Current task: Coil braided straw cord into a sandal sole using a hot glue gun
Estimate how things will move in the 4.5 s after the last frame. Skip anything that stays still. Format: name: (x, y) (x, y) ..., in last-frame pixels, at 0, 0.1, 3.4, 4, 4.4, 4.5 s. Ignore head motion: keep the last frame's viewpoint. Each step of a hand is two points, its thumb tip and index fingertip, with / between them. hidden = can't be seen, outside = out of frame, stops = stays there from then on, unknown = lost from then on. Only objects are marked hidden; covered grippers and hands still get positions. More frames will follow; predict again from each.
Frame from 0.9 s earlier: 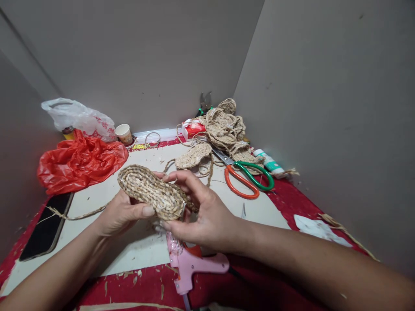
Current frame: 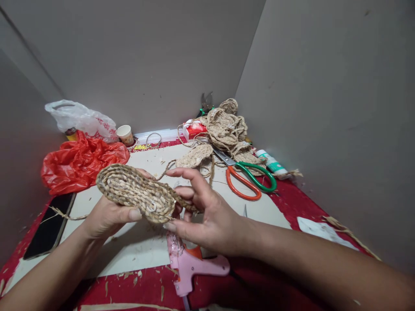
coiled straw sandal sole: (136, 193) (130, 192) (146, 204) (154, 215) (153, 220) (152, 222)
braided straw cord: (185, 204) (184, 201) (180, 176) (181, 199) (181, 204) (180, 204)
left hand: (141, 213)/(148, 178) (136, 211)/(143, 177) (158, 211)/(139, 180) (156, 191)/(156, 192) (157, 192)/(155, 200) (156, 190)/(157, 198)
right hand: (169, 230)/(164, 180) (173, 225)/(164, 183) (176, 192)/(160, 181) (179, 207)/(163, 182) (177, 213)/(163, 194) (176, 213)/(163, 195)

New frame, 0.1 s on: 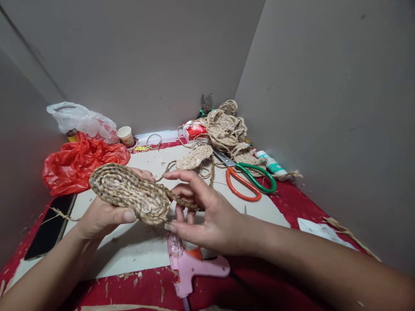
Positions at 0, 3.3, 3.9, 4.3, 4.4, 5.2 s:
coiled straw sandal sole: (130, 193) (146, 205) (154, 215) (153, 221) (152, 222) (157, 209)
braided straw cord: (184, 202) (180, 177) (181, 200) (181, 205) (180, 205) (174, 200)
left hand: (136, 212)/(143, 178) (158, 212)/(140, 181) (155, 192)/(156, 192) (157, 193)/(155, 201) (156, 191)/(157, 199) (168, 210)/(164, 211)
right hand: (173, 225)/(164, 184) (176, 193)/(160, 182) (178, 207)/(163, 183) (177, 214)/(163, 195) (176, 214)/(162, 196) (173, 203)/(169, 208)

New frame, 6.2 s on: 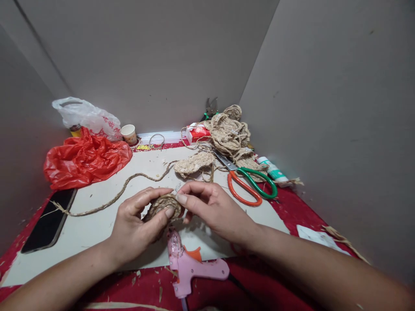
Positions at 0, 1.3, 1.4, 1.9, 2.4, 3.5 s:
coiled straw sandal sole: (163, 207) (147, 215) (141, 212) (37, 183) hidden (146, 213)
pink hot glue gun: (190, 268) (190, 268) (190, 268) (190, 268) (190, 268) (275, 216)
braided straw cord: (180, 200) (171, 193) (166, 187) (144, 132) hidden (170, 169)
flat woven straw sole: (194, 163) (194, 163) (194, 163) (197, 151) (201, 151) (201, 151)
left hand: (169, 209)/(171, 192) (152, 196)/(148, 180) (144, 192)/(139, 177) (32, 156)/(16, 140) unknown
right hand: (175, 200)/(176, 205) (176, 204)/(165, 189) (177, 200)/(167, 189) (204, 136)/(200, 143) unknown

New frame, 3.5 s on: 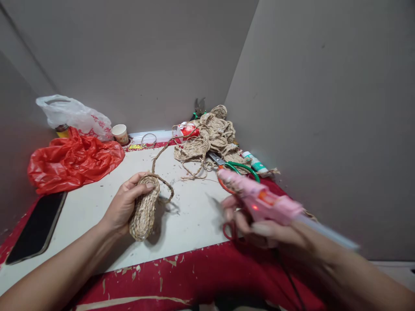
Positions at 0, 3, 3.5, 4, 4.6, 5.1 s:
coiled straw sandal sole: (145, 208) (151, 215) (151, 216) (153, 216) (151, 215) (149, 214)
pink hot glue gun: (261, 200) hidden (214, 192) (212, 189) (214, 190) (216, 190)
left hand: (157, 186)/(155, 179) (166, 197)/(164, 188) (165, 197)/(164, 187) (167, 199)/(166, 187) (161, 194)/(163, 184) (159, 193)/(161, 183)

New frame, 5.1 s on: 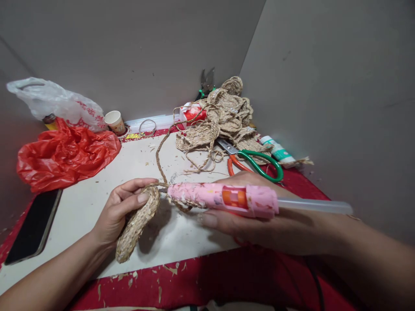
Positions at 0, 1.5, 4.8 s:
coiled straw sandal sole: (137, 225) (137, 222) (129, 213)
pink hot glue gun: (224, 198) (225, 212) (234, 239)
left hand: (150, 197)/(154, 183) (151, 194)/(155, 182) (143, 187)/(149, 176)
right hand: (196, 219)/(230, 224) (195, 236)/(225, 234) (210, 232)/(227, 239)

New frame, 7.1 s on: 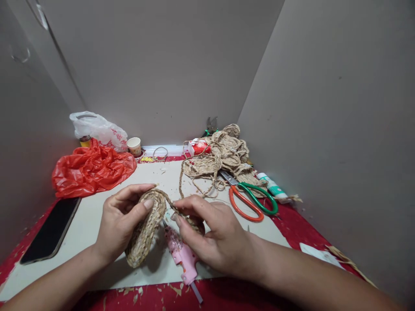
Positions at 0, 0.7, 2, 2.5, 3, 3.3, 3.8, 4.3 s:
coiled straw sandal sole: (146, 227) (153, 225) (164, 213) (166, 216) (168, 219) (165, 221) (165, 228) (246, 110)
braided straw cord: (174, 207) (176, 207) (175, 213) (176, 226) (180, 232) (176, 230) (179, 181) (191, 189)
left hand: (155, 200)/(154, 190) (154, 198)/(152, 188) (155, 187)/(151, 178) (156, 189)/(153, 182) (157, 192)/(155, 184) (155, 191)/(152, 184) (158, 197)/(158, 173) (141, 188)/(141, 175)
right hand: (180, 222)/(173, 214) (184, 216)/(175, 210) (184, 218)/(169, 204) (178, 213)/(173, 213) (174, 216)/(179, 217) (168, 217)/(169, 215) (167, 242)/(153, 229) (261, 95)/(213, 121)

